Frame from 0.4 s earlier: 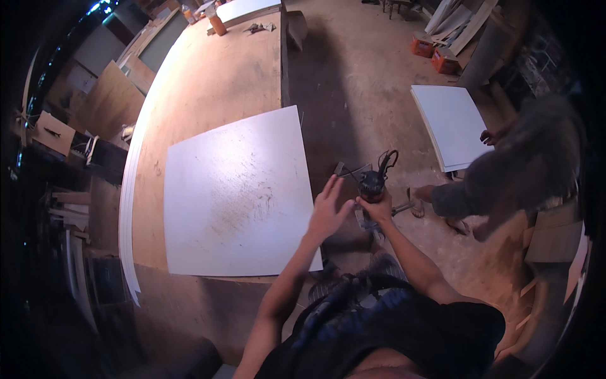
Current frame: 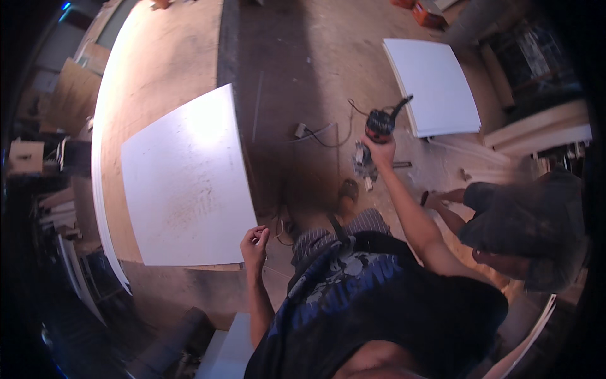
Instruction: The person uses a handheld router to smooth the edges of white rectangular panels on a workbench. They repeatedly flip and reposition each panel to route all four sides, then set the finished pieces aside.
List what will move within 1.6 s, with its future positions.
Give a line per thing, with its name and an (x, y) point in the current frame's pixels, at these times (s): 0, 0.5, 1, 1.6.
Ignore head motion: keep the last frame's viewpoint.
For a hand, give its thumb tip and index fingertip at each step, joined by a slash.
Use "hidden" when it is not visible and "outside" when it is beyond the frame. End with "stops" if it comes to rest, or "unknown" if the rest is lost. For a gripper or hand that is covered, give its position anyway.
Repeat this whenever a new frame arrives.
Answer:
handheld trim router: (375, 137) (397, 108) (417, 82) (363, 6)
left hand: (265, 229)/(266, 230) (287, 187)/(284, 179) (283, 96)/(282, 97) (255, 39)/(254, 44)
right hand: (362, 136)/(374, 130) (387, 101)/(398, 100) (413, 70)/(419, 72) outside/(359, 1)

